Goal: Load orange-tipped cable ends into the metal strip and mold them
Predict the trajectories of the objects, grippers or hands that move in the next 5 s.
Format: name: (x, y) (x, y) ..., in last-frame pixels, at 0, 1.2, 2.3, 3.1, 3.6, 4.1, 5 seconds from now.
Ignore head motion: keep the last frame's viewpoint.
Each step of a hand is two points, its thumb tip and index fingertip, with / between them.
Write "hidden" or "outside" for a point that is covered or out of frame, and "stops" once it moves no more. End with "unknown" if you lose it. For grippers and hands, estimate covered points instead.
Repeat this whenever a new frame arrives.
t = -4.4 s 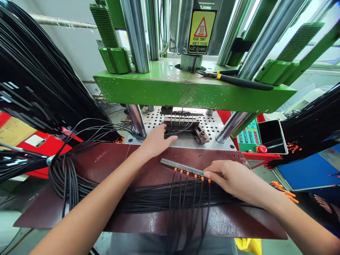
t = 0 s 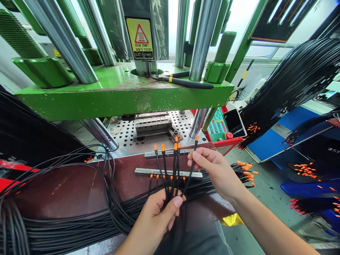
metal strip: (168, 173) (168, 173) (168, 173) (168, 173) (168, 173) (166, 176) (152, 119)
small bunch of orange-tipped black cables: (171, 186) (174, 186) (177, 184) (40, 166) (57, 163) (66, 161) (66, 161)
small bunch of orange-tipped black cables: (159, 187) (159, 187) (159, 187) (159, 187) (159, 187) (161, 206) (161, 148)
left hand: (183, 194)/(179, 206) (183, 194)/(181, 207) (185, 196)/(179, 216) (39, 166)/(60, 166) unknown
right hand: (192, 153)/(187, 160) (180, 155)/(174, 158) (169, 157)/(169, 160) (200, 154)/(184, 156) (216, 163)/(207, 161) (198, 182)/(193, 174) (169, 111)/(171, 116)

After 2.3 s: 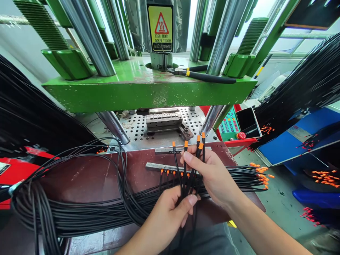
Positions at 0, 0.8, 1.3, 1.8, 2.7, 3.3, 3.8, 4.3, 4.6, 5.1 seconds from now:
metal strip: (174, 169) (174, 169) (174, 169) (180, 172) (163, 114) hidden hidden hidden hidden hidden
small bunch of orange-tipped black cables: (186, 181) (64, 153) (76, 151) (82, 150) stops
small bunch of orange-tipped black cables: (168, 182) (168, 182) (168, 182) (177, 200) (171, 144) (173, 144) (175, 143) (174, 146) stops
left hand: (197, 193)/(190, 212) (65, 152)/(83, 154) unknown
right hand: (184, 153)/(183, 156) (216, 152)/(197, 153) (230, 162)/(219, 160) (208, 180)/(203, 172) (179, 107)/(180, 112) unknown

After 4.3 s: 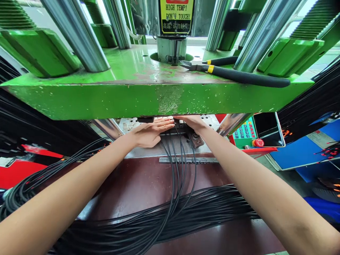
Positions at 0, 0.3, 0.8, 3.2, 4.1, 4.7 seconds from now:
small bunch of orange-tipped black cables: (181, 152) (180, 152) (179, 150) (154, 151) stops
large bundle of orange-tipped black cables: (146, 228) (146, 228) (146, 228) (146, 228) (146, 228) (152, 218)
left hand: (158, 136)/(174, 126) (160, 128)/(172, 124) (158, 121)/(160, 116) unknown
right hand: (176, 115)/(179, 116) (175, 114)/(179, 115) (174, 118)/(176, 121) (268, 242)/(274, 252) unknown

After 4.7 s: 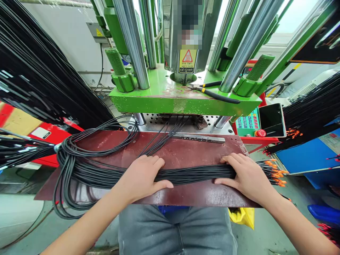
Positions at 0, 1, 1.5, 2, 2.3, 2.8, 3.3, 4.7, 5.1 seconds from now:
metal strip: (198, 137) (198, 137) (198, 137) (198, 137) (198, 137) (198, 137) (198, 137) (214, 157) (218, 161)
small bunch of orange-tipped black cables: hidden hidden hidden (171, 165) (172, 164) (199, 175) (220, 202) (196, 186) (200, 190)
large bundle of orange-tipped black cables: (165, 176) (161, 178) (160, 180) (160, 180) (158, 179) (149, 179) stops
left hand: (175, 185)/(162, 172) (169, 185)/(169, 175) (168, 174)/(168, 173) (170, 180)/(171, 172) (167, 167)/(167, 173) (176, 183)/(173, 185) (238, 220)/(225, 231) (222, 186)/(213, 184) (225, 185)/(220, 190)
right hand: (215, 181)/(221, 165) (177, 164)/(178, 168) (179, 172)/(182, 174) (177, 164)/(178, 166) (183, 164)/(188, 164) (246, 181)/(257, 181) (208, 181)/(216, 185) (226, 161)/(229, 178) (230, 172)/(223, 183)

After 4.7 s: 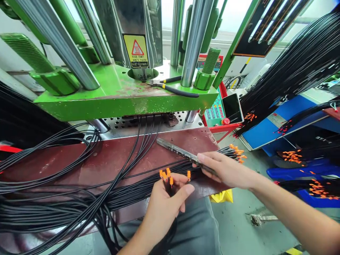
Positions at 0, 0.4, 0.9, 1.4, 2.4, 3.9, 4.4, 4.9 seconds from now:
metal strip: (186, 154) (190, 157) (188, 160) (188, 161) (185, 166) (184, 166) (182, 169) (185, 166)
small bunch of orange-tipped black cables: (170, 190) (174, 192) (178, 193) (173, 194) (178, 199) (177, 201) stops
left hand: (193, 183)/(187, 182) (196, 181)/(194, 186) (193, 181)/(193, 185) (192, 181)/(187, 184) (183, 179)/(180, 185) unknown
right hand: (195, 157)/(200, 172) (200, 167)/(196, 178) (198, 169)/(192, 178) (198, 170)/(195, 182) (196, 175)/(193, 187) (196, 176)/(197, 190) (194, 178)/(195, 191) (197, 176)/(197, 188)

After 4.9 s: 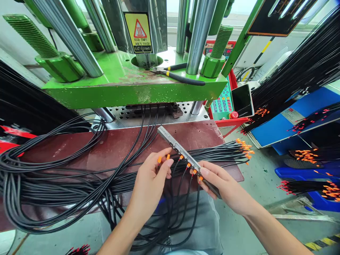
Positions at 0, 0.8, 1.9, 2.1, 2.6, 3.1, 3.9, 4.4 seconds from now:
metal strip: (187, 157) (182, 165) (186, 167) (186, 167) (184, 168) (193, 156) (175, 156) (175, 156)
small bunch of orange-tipped black cables: (147, 132) (147, 132) (147, 132) (147, 132) (147, 132) (150, 132) (154, 133) (156, 133)
small bunch of orange-tipped black cables: (180, 191) (176, 190) (176, 188) (175, 189) (173, 191) (179, 179) (164, 172) (164, 172)
left hand: (172, 159)/(172, 152) (177, 165)/(171, 164) (169, 164)/(166, 163) (169, 164)/(166, 162) (171, 163)/(169, 163) unknown
right hand: (198, 168)/(198, 179) (192, 176)/(190, 183) (195, 173)/(193, 182) (194, 173)/(192, 181) (191, 175)/(189, 183) (196, 155)/(201, 167) (152, 107)/(155, 104) (261, 170)/(266, 164)

